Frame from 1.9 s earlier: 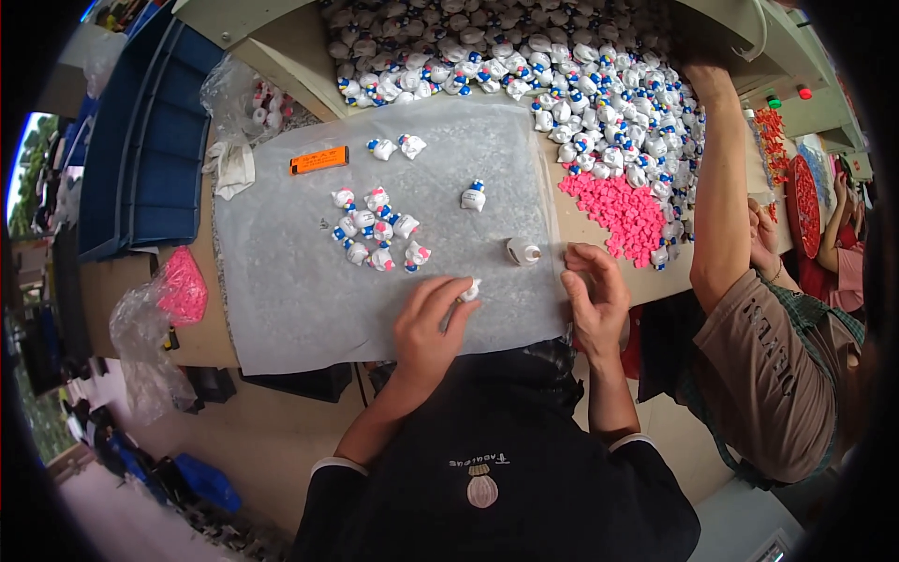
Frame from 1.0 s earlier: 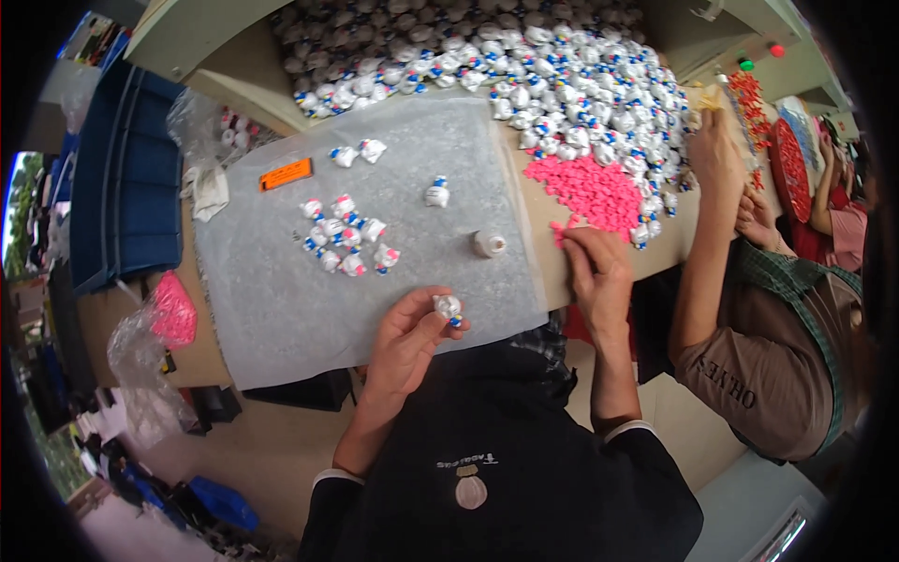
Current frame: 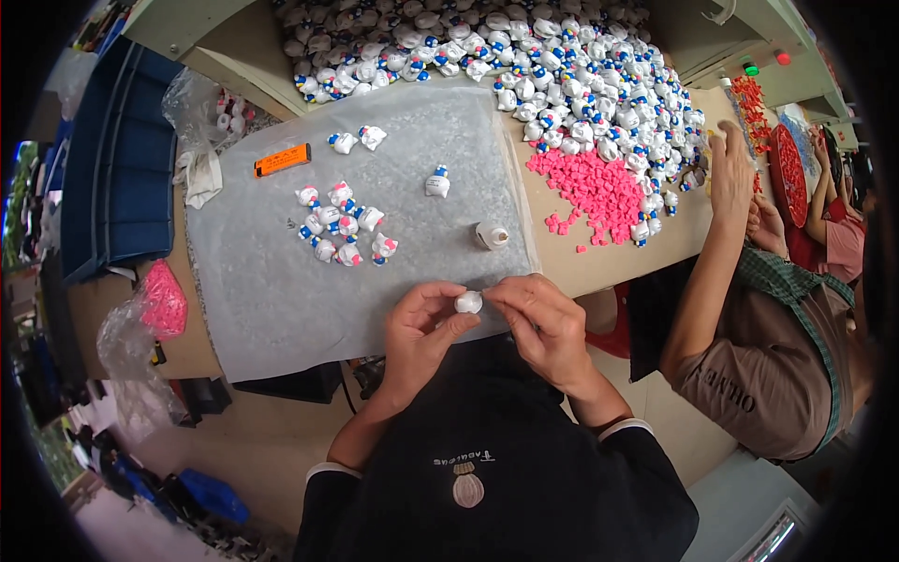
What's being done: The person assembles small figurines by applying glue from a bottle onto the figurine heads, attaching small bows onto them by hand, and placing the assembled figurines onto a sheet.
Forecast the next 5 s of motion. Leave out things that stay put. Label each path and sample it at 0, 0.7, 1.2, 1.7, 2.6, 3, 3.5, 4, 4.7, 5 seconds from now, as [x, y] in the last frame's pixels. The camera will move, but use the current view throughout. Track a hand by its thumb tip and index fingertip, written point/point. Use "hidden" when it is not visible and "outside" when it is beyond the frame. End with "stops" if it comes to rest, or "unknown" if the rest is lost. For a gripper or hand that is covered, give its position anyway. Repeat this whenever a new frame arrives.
small translucent glue bottle: [490, 235] [490, 235] [490, 235] [510, 238] [525, 309] [523, 320] [524, 316] [537, 300] [487, 236] [487, 236]
white and blue cat figurine: [468, 302] [472, 303] [421, 249] [421, 235] stops
white and blue cat figurine: [371, 136] [371, 136] [371, 136] [383, 140] [449, 297] [446, 293] [442, 291] [440, 289] [463, 303] [478, 300]
tiny pink bow: [525, 267] [481, 309] [430, 246] hidden hidden hidden hidden hidden hidden hidden
tiny pink bow: hidden hidden hidden hidden hidden hidden hidden hidden [578, 247] [522, 300]
left hand: [473, 318]/[462, 292] [475, 321]/[472, 290] [432, 264]/[418, 240] [387, 145]/[377, 124] [453, 307]/[453, 277] [449, 307]/[447, 276] [448, 304]/[442, 271] [450, 304]/[443, 272] [463, 314]/[461, 286] [480, 311]/[472, 283]
right hand: [504, 303]/[499, 292] [492, 315]/[490, 301] [496, 287]/[509, 268] [497, 254]/[507, 221] [499, 320]/[518, 278] [502, 333]/[516, 294] [505, 326]/[518, 291] [515, 311]/[526, 277] [583, 255]/[589, 242] [534, 295]/[535, 288]

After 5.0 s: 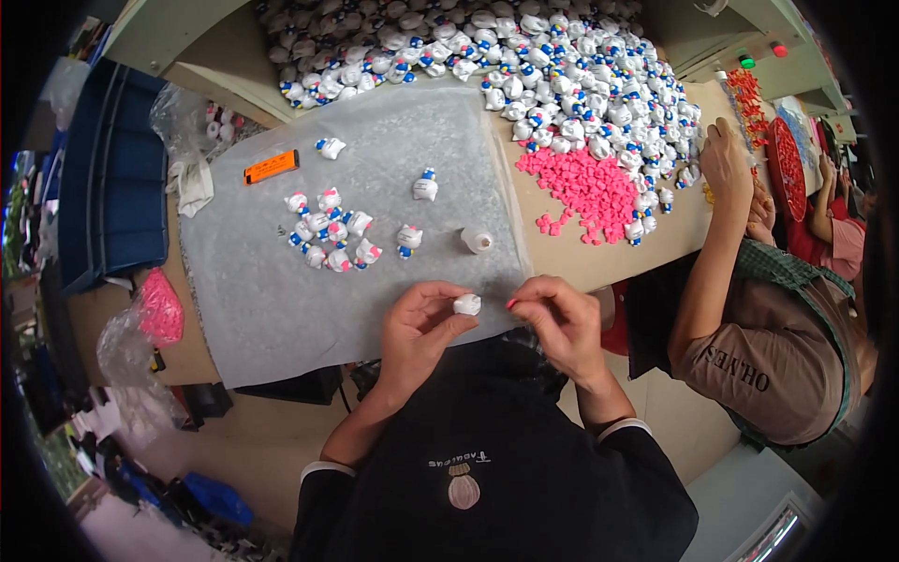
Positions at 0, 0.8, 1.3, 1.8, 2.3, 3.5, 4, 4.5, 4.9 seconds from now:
small translucent glue bottle: [476, 240] [476, 240] [476, 240] [474, 241] [508, 244] [505, 309] [521, 295] [468, 237] [468, 237]
white and blue cat figurine: [466, 305] [464, 311] [450, 302] hidden hidden [366, 265] stops
white and blue cat figurine: [426, 185] [426, 185] [426, 185] [426, 185] [427, 201] [434, 275] [432, 272] [433, 296] [450, 297]
tiny pink bow: [511, 303] [474, 317] [462, 306] hidden hidden hidden hidden hidden hidden
left hand: [469, 315]/[461, 287] [469, 325]/[464, 297] [452, 315]/[450, 289] [416, 249]/[403, 218] [423, 214]/[428, 186] [437, 290]/[435, 258] [436, 287]/[431, 256] [434, 307]/[431, 276] [446, 307]/[446, 279]
right hand: [523, 298]/[525, 290] [483, 320]/[484, 306] [472, 309]/[475, 298] [470, 261]/[484, 222] [482, 258]/[493, 227] [493, 318]/[503, 279] [504, 306]/[513, 268] [472, 255]/[479, 224] [548, 240]/[551, 232]

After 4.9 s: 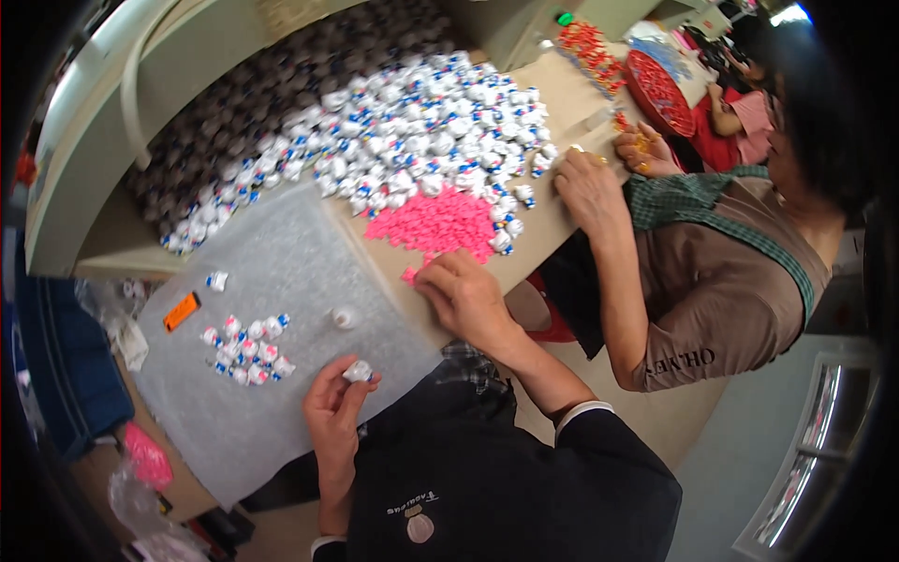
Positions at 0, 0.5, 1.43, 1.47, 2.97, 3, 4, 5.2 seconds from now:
small translucent glue bottle: [344, 318] [344, 318] [344, 318] [344, 318] [341, 328] [338, 329] [375, 314] [399, 365]
white and blue cat figurine: [358, 372] [353, 374] [379, 375] [378, 376] [312, 353] stops
white and blue cat figurine: [216, 281] [216, 281] [216, 281] [216, 281] [216, 281] [216, 281] [295, 345] [333, 363]
tiny pink bow: [414, 281] [405, 313] [386, 380] [387, 380] hidden hidden hidden hidden
left hand: [361, 381]/[353, 357] [353, 382]/[345, 359] [384, 383]/[374, 365] [384, 384]/[374, 365] [223, 316]/[207, 295] [223, 319]/[207, 298] [282, 346]/[290, 318] [350, 371]/[334, 340]
right hand: [427, 287]/[426, 279] [524, 224]/[517, 210] [393, 375]/[388, 368] [393, 377]/[389, 369] [342, 341]/[331, 312] [340, 342]/[330, 313] [372, 331]/[370, 299] [403, 370]/[395, 340]

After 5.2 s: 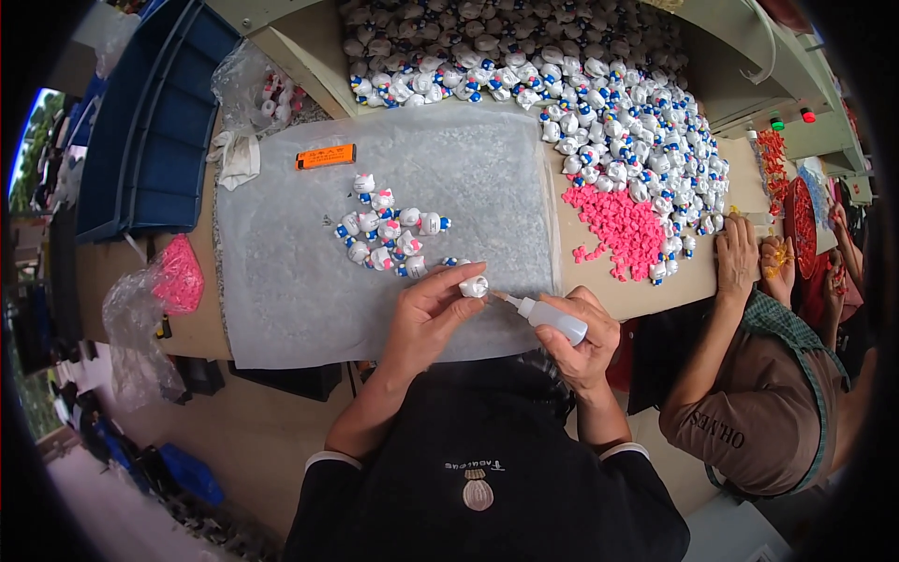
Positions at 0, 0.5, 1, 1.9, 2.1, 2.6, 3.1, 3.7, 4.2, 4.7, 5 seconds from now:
small translucent glue bottle: [553, 320] [518, 263] [521, 254] [521, 254] [521, 254] [521, 254] [521, 254] [521, 254] [536, 260] [541, 268] [527, 267]
white and blue cat figurine: [473, 287] [460, 305] [476, 311] [479, 313] [499, 308] [511, 316] [503, 309] hidden hidden hidden hidden
tiny pink bow: hidden hidden hidden [545, 277] [534, 306] [515, 325] [509, 317] hidden hidden hidden hidden
left hand: [478, 303]/[480, 267] [463, 317]/[462, 288] [472, 324]/[476, 292] [475, 321]/[477, 291] [489, 316]/[488, 287] [505, 326]/[504, 304] [495, 324]/[500, 297] [481, 269]/[481, 240] [461, 176]/[456, 139] [580, 149]/[600, 112] [560, 147]/[583, 120]
right hand: [534, 327]/[545, 297] [507, 274]/[512, 243] [584, 276]/[592, 260] [551, 285]/[554, 274] [542, 312]/[544, 301] [522, 325]/[528, 310] [516, 325]/[522, 313] [511, 281]/[528, 243] [519, 275]/[531, 247] [509, 280]/[521, 250] [498, 275]/[511, 244]

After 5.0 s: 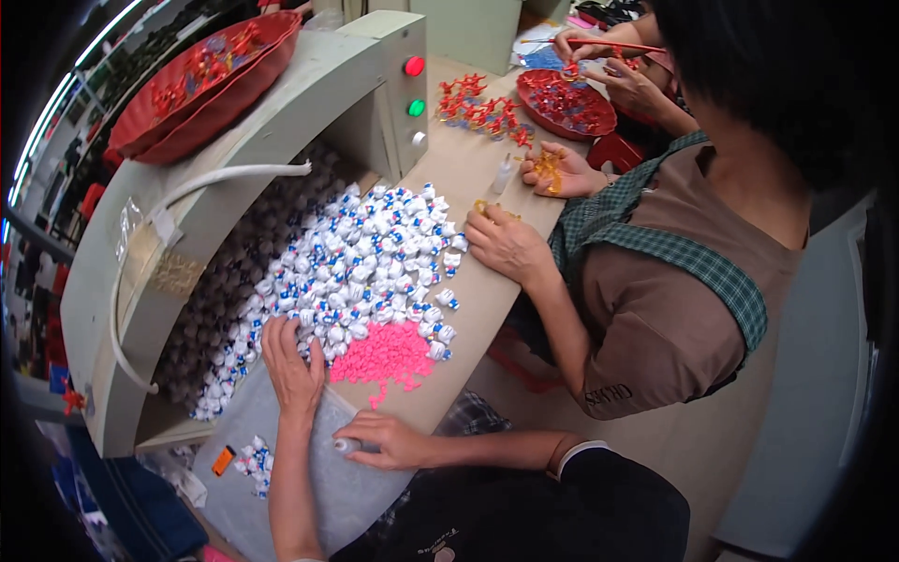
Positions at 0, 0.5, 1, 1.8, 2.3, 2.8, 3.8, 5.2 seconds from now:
small translucent glue bottle: [347, 445] [342, 436] [349, 439] [384, 458] [383, 458] [384, 459] [378, 433] [347, 435]
white and blue cat figurine: hidden [312, 352] [296, 409] [351, 455] [352, 454] [350, 453] [351, 458] [283, 543]
crumpled white cloth: [190, 486] [190, 486] [190, 486] [190, 486] [190, 486] [190, 486] [190, 486] [180, 466]
left hand: [311, 342]/[300, 315] [309, 361]/[301, 342] [304, 411]/[297, 396] [358, 463]/[343, 446] [360, 462]/[343, 446] [358, 461]/[342, 445] [359, 465]/[344, 450] [288, 548]/[274, 541]
right hand: [351, 455]/[337, 434] [344, 446]/[331, 424] [353, 445]/[341, 423] [397, 460]/[384, 437] [397, 460]/[384, 438] [397, 458]/[383, 438] [391, 442]/[376, 419] [195, 476]/[190, 475]

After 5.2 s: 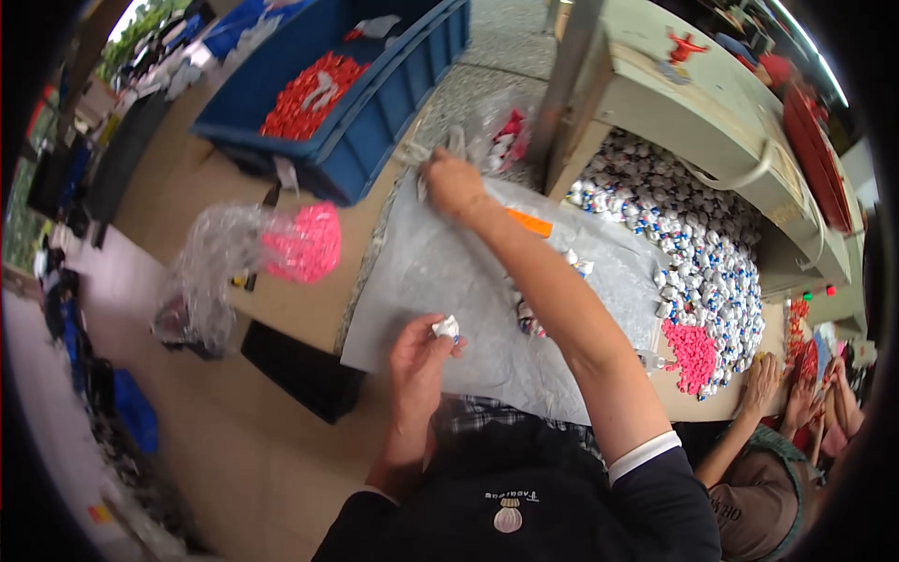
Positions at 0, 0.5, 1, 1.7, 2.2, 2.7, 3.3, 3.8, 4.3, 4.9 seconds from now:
small translucent glue bottle: [649, 361] [649, 361] [649, 361] [649, 361] [649, 361] [649, 361] [649, 361] [649, 361] [660, 371] [672, 390]
white and blue cat figurine: [447, 329] [440, 344] [483, 369] [627, 386] [641, 394] [640, 398] [636, 393] [615, 336] [620, 317] [620, 317]
white and blue cat figurine: [656, 306] [656, 306] [656, 306] [656, 306] [656, 306] [656, 306] [656, 306] [656, 306] [655, 308] [624, 365]
crumpled white cloth: [433, 155] [422, 295] [553, 377] [579, 363] stops
tiny pink bow: hidden hidden hidden [651, 359] [643, 401] [633, 404] [626, 403] [603, 337] hidden hidden
left hand: [444, 338]/[439, 315] [444, 354]/[433, 335] [474, 376]/[467, 354] [605, 398]/[610, 380] [622, 410]/[626, 390] [620, 413]/[624, 394] [615, 408]/[625, 388] [597, 352]/[601, 334] [646, 316]/[653, 301] [619, 378]/[625, 355]
right hand: [432, 178]/[426, 170] [443, 305]/[445, 283] [555, 387]/[569, 368] [654, 372]/[657, 363] [640, 405]/[646, 401] [630, 411]/[641, 406] [625, 410]/[635, 398] [624, 390]/[647, 373] [637, 376]/[655, 357] [649, 393]/[668, 375]

